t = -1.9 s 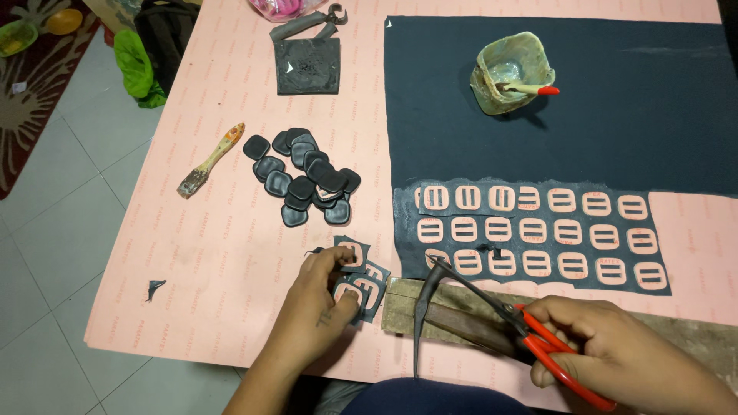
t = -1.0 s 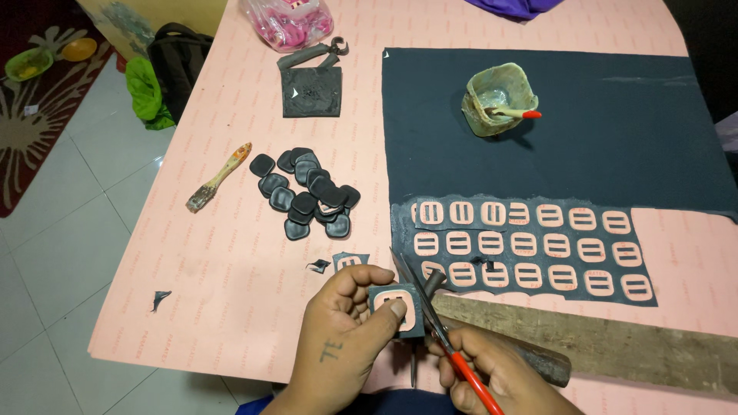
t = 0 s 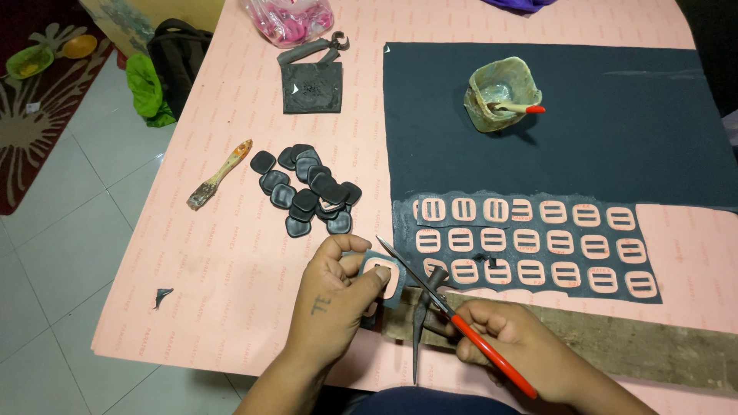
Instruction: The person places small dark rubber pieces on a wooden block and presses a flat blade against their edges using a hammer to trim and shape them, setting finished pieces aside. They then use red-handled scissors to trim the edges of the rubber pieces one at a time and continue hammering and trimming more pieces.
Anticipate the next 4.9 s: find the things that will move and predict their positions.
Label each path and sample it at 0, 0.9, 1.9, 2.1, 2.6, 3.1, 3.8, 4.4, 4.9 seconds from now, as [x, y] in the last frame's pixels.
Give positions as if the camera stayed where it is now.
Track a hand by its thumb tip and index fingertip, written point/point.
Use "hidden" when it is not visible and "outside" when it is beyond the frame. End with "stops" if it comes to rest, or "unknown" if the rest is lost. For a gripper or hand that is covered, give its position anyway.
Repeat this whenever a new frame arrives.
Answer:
red-handled scissors: [450, 314] [441, 310] [450, 306] [445, 312] [447, 313] [448, 314] [467, 326] [458, 328] [456, 323]
dark rubber piece with pink slotted insert: [382, 277] [389, 278] [377, 273] [385, 274] [391, 286] [393, 285] [383, 275] [389, 276] [402, 289]
left hand: [386, 268]/[371, 246] [392, 275]/[378, 236] [389, 269]/[385, 257] [394, 276]/[395, 260] [400, 285]/[404, 279] [401, 286]/[405, 280] [388, 281]/[400, 268] [398, 278]/[397, 274] [410, 292]/[415, 282]
right hand: [456, 352]/[455, 343] [437, 343]/[430, 328] [450, 341]/[439, 327] [441, 344]/[431, 329] [442, 348]/[425, 319] [444, 351]/[422, 316] [472, 358]/[466, 354] [455, 357]/[441, 347] [452, 353]/[439, 336]

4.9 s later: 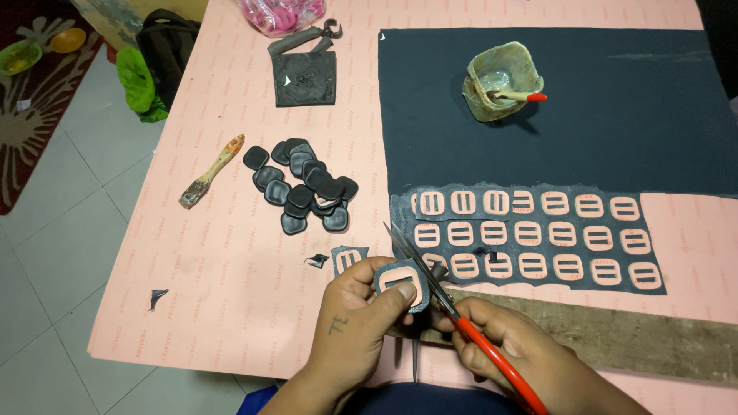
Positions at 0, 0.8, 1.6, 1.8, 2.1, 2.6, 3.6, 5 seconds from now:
red-handled scissors: [457, 318] [463, 327] [480, 321] [489, 295] [523, 282] [505, 300] [516, 293] [477, 354]
dark rubber piece with pink slotted insert: [401, 286] [405, 299] [400, 307] [425, 331] [420, 339] [412, 326] [370, 272] [301, 280]
left hand: [410, 289]/[414, 278] [414, 302]/[420, 291] [407, 315]/[415, 305] [432, 340]/[433, 331] [429, 352]/[437, 337] [420, 333]/[426, 323] [371, 280]/[368, 260] [329, 283]/[336, 278]
right hand: [453, 350]/[439, 331] [470, 364]/[448, 339] [475, 361]/[474, 333] [468, 350]/[466, 309] [483, 327]/[484, 293] [466, 331]/[471, 291] [488, 324]/[500, 299] [523, 377]/[470, 388]

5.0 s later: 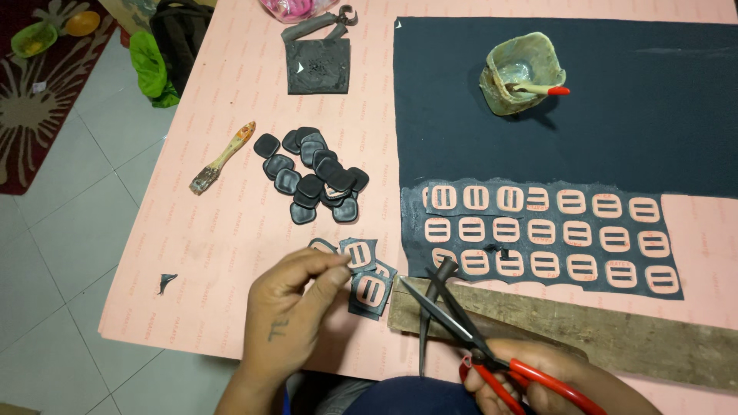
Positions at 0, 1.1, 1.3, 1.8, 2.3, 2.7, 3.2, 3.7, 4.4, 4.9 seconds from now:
red-handled scissors: [484, 352] [481, 334] [473, 327] [465, 316] [465, 317] [470, 323] [470, 327] [466, 326] [482, 334] [468, 336]
dark rubber piece with pink slotted insert: [359, 252] [346, 258] [356, 259] [415, 279] [417, 278] [410, 280] [409, 284] [416, 287] [399, 280] [411, 297]
left hand: [337, 274]/[344, 269] [355, 263]/[347, 236] [361, 253]/[364, 239] [419, 279]/[417, 251] [418, 279]/[414, 252] [411, 281]/[406, 249] [415, 287]/[418, 268] [422, 285]/[421, 265] [409, 280]/[403, 266] [426, 300]/[429, 288]
right hand: [532, 377]/[475, 385] [503, 358]/[457, 348] [474, 357]/[454, 342] [458, 349]/[446, 321] [456, 349]/[450, 327] [470, 360]/[462, 343] [473, 366]/[455, 341] [459, 363]/[450, 335] [477, 370]/[475, 357] [463, 376]/[449, 344]

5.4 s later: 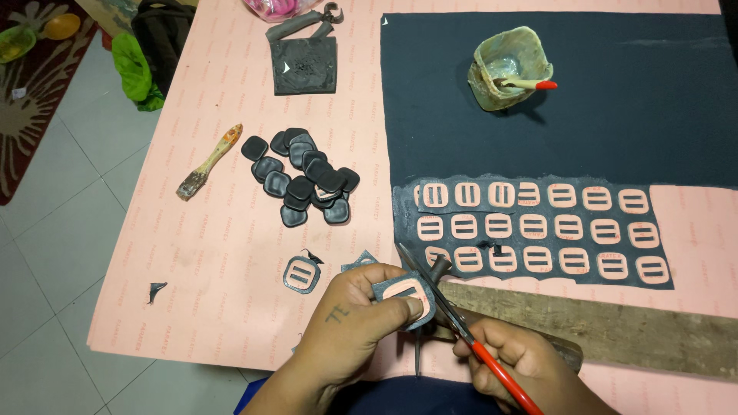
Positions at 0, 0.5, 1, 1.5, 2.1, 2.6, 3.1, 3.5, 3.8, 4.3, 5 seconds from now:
red-handled scissors: [468, 337] [474, 350] [492, 342] [466, 344] [467, 341] [476, 351] [511, 328] [501, 326] [493, 326] [481, 306] [462, 318]
dark rubber piece with pink slotted insert: [406, 301] [398, 309] [393, 300] [409, 309] [410, 310] [406, 318] [317, 248] [311, 259] [306, 268] stops
dark rubber piece with pink slotted insert: hidden hidden hidden [360, 273] [360, 273] [360, 273] [360, 273] [362, 278] [358, 280] [432, 316] [413, 286]
left hand: [418, 305]/[424, 289] [401, 318]/[415, 310] [403, 310]/[402, 299] [416, 317]/[425, 306] [419, 317]/[426, 302] [411, 326]/[422, 322] [326, 258]/[323, 241] [362, 286]/[347, 250] [361, 288]/[347, 271] [412, 306]/[404, 265] [412, 280]/[414, 263]
right hand: [471, 376]/[461, 352] [478, 374]/[472, 370] [493, 374]/[487, 362] [465, 387]/[448, 352] [462, 379]/[451, 347] [490, 396]/[478, 370] [514, 353]/[501, 350] [499, 356]/[491, 350] [492, 361]/[486, 353] [465, 351]/[452, 305] [459, 354]/[445, 319]

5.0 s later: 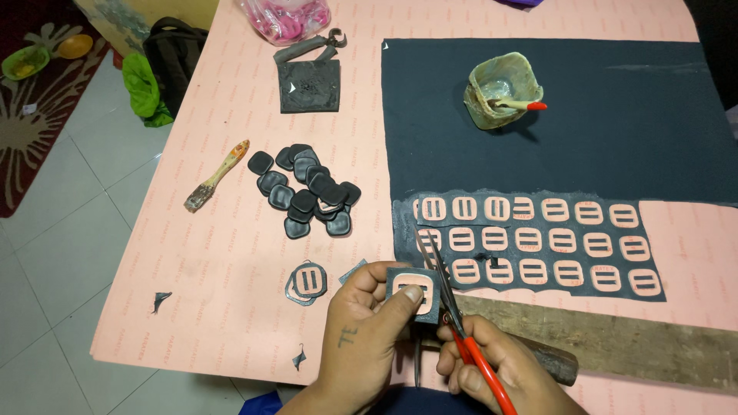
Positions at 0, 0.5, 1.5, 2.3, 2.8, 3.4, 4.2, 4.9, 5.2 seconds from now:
red-handled scissors: [460, 330] [465, 332] [465, 340] [475, 350] [465, 337] [466, 341] [478, 350] [464, 343] [468, 345]
dark rubber piece with pink slotted insert: [412, 294] [412, 294] [414, 307] [402, 298] [415, 306] [413, 312] [398, 296] [411, 309] [413, 312]
left hand: [411, 291]/[413, 274] [412, 289]/[412, 270] [423, 314]/[430, 304] [409, 309]/[412, 293] [417, 316]/[429, 298] [416, 319]/[429, 302] [396, 302]/[405, 287] [413, 313]/[423, 299] [415, 315]/[427, 303]
right hand: [458, 366]/[444, 331] [472, 374]/[450, 346] [465, 382]/[447, 346] [478, 400]/[472, 371] [469, 387]/[450, 347] [474, 388]/[453, 358] [484, 383]/[478, 376] [464, 388]/[448, 352] [472, 393]/[457, 361]

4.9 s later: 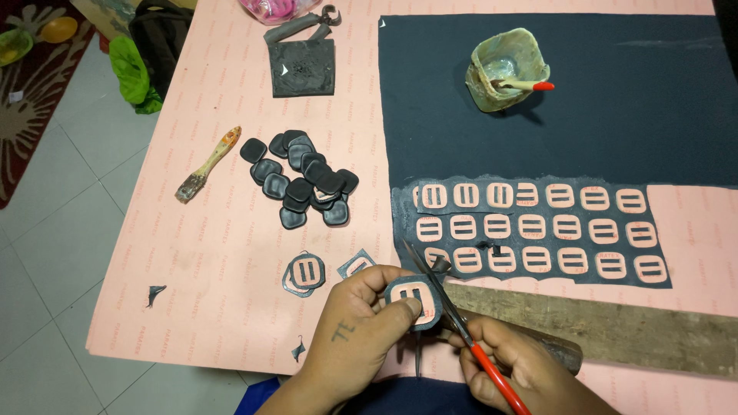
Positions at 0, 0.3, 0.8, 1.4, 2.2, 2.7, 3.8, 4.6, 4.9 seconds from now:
red-handled scissors: [467, 337] [470, 337] [479, 346] [422, 192] [410, 187] stops
wooden-handled hammer: [498, 329] [498, 329] [498, 329] [498, 329] [479, 329] [474, 335] [413, 234] [393, 223] [399, 244]
dark rubber piece with pink slotted insert: [412, 302] [414, 305] [406, 315] [381, 302] [383, 305] [395, 295] [402, 301] stops
left hand: [413, 304]/[424, 289] [415, 306]/[428, 294] [407, 318]/[423, 312] [379, 301]/[381, 283] [379, 304]/[382, 292] [388, 289]/[393, 288] [396, 290]/[390, 286] [398, 293]/[389, 294] [398, 297]/[391, 294]
right hand: [465, 377]/[449, 341] [473, 381]/[458, 349] [498, 391]/[495, 380] [435, 211]/[447, 187] [520, 378]/[514, 324] [457, 344]/[460, 306] [423, 289]/[455, 265] [418, 277]/[434, 243] [423, 298]/[441, 267]

